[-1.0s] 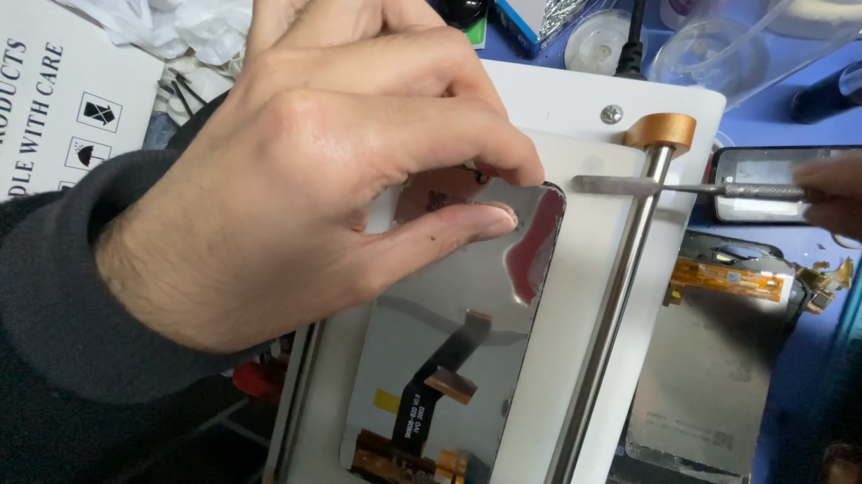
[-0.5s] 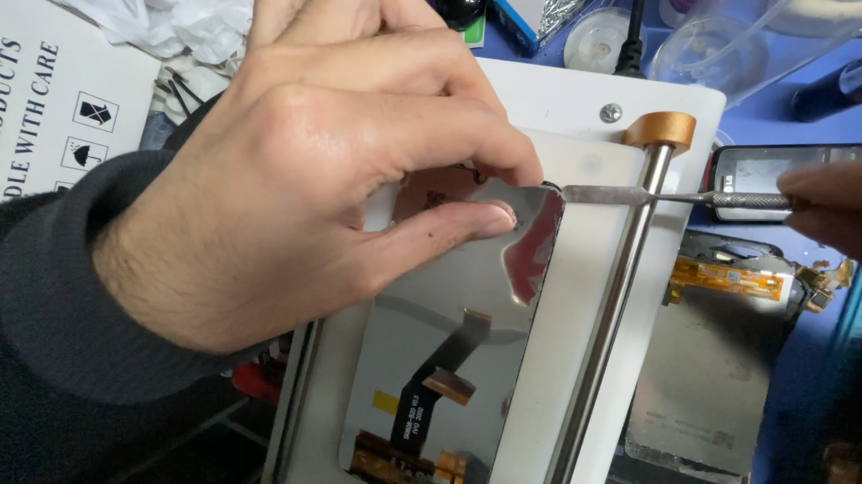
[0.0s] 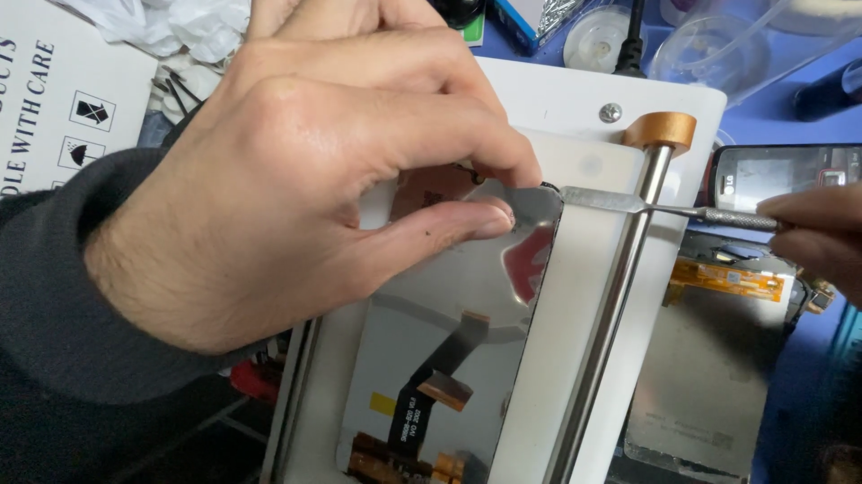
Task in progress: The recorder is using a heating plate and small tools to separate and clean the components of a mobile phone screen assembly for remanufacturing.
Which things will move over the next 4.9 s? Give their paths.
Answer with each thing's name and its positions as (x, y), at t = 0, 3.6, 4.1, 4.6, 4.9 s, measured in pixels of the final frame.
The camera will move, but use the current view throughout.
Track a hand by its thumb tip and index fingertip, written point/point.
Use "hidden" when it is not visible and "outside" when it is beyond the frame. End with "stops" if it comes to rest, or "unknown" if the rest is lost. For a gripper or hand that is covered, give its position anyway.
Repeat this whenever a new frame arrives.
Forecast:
flat metal spatula tool: (684, 211) (700, 195) stops
left hand: (497, 233)/(511, 181) (501, 241)/(502, 196) stops
right hand: (776, 240)/(763, 220) (777, 211)/(763, 200) unknown

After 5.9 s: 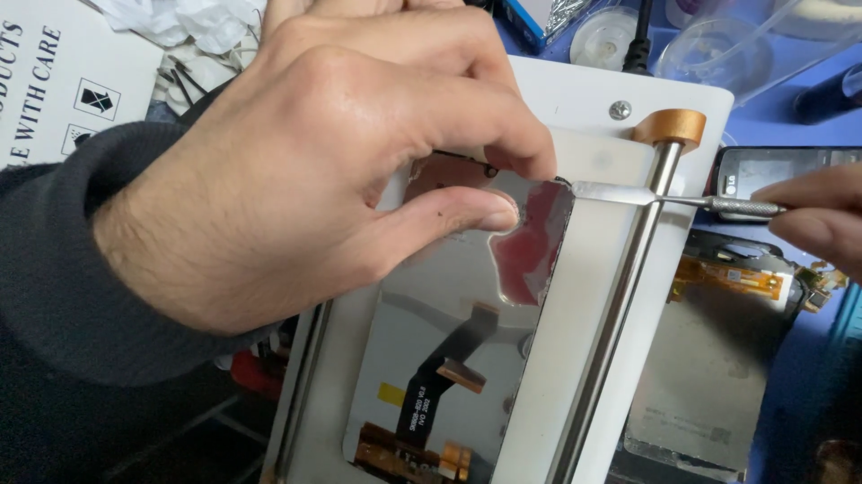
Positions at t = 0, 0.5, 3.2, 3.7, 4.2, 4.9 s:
phone screen assembly with grey mirrored back and black flex cable: (458, 323) (454, 323) (517, 355) (521, 360) (518, 369) (517, 351)
black curved tweezers: hidden hidden hidden hidden outside (847, 126)
left hand: (508, 241)/(525, 183) (505, 233)/(523, 174) (572, 248)/(637, 192) (571, 258)/(635, 191) (583, 286)/(630, 206) (576, 245)/(647, 170)

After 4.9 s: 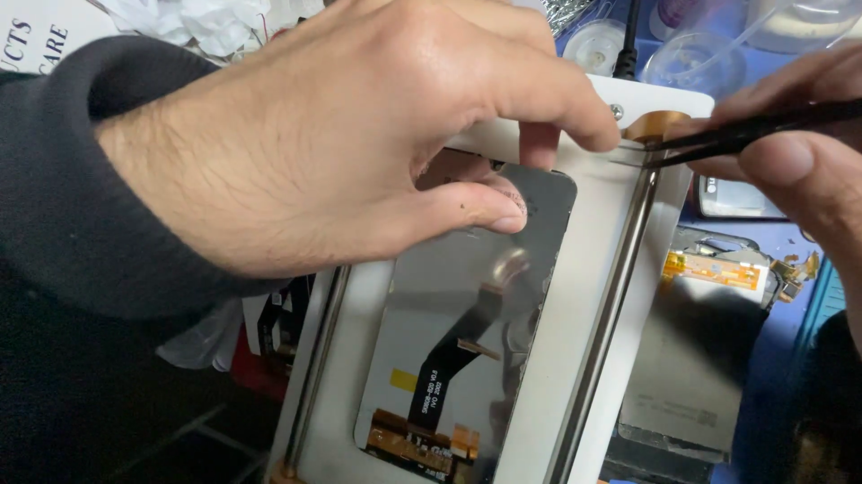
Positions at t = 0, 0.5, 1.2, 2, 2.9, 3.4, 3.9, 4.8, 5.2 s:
phone screen assembly with grey mirrored back and black flex cable: (466, 320) (467, 313) (477, 304) (482, 315) (480, 316) (497, 312) (494, 311) stops
black curved tweezers: (748, 133) (745, 140) (733, 187) (751, 227) (754, 208) (778, 204) (771, 190) (759, 162) (767, 161)
left hand: (518, 224)/(574, 156) (510, 224)/(540, 164) (478, 202)/(537, 149) (492, 223)/(537, 154) (485, 226)/(533, 150) (479, 214)/(537, 146) (462, 199)/(519, 143) stops
right hand: (751, 130)/(735, 102) (737, 146)/(729, 129) (704, 195)/(674, 172) (684, 238)/(657, 203) (692, 194)/(664, 181) (704, 191)/(689, 170) (696, 203)/(670, 190) (721, 172)/(680, 163) (772, 170)/(740, 141)

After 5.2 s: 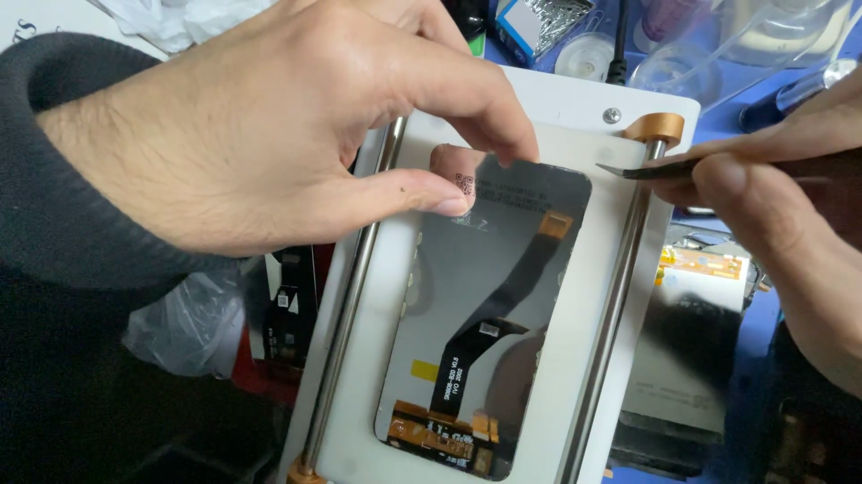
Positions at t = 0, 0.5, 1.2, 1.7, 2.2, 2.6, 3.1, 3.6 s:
black curved tweezers: (738, 167) (736, 187) (732, 185) (736, 191) (740, 211) (723, 247) (715, 226) (734, 171)
right hand: (742, 175)/(713, 149) (689, 195)/(686, 177) (712, 183)/(687, 154) (676, 181)/(648, 163) (678, 221)/(658, 201) (645, 225)/(624, 232) (647, 197)/(640, 205) (687, 164)/(695, 133)

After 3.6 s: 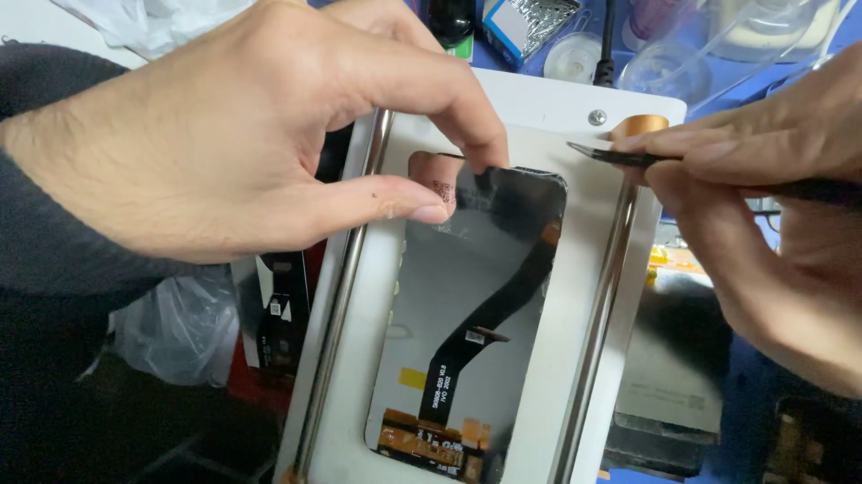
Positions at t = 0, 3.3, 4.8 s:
phone screen assembly with grey mirrored back and black flex cable: (466, 316) (482, 340) (484, 362)
black curved tweezers: (714, 172) (816, 96) (679, 116)
left hand: (439, 221)/(485, 154) (68, 390)/(107, 305) (537, 248)/(560, 208)
right hand: (669, 165)/(674, 135) (776, 117)/(699, 114) (679, 112)/(675, 107)

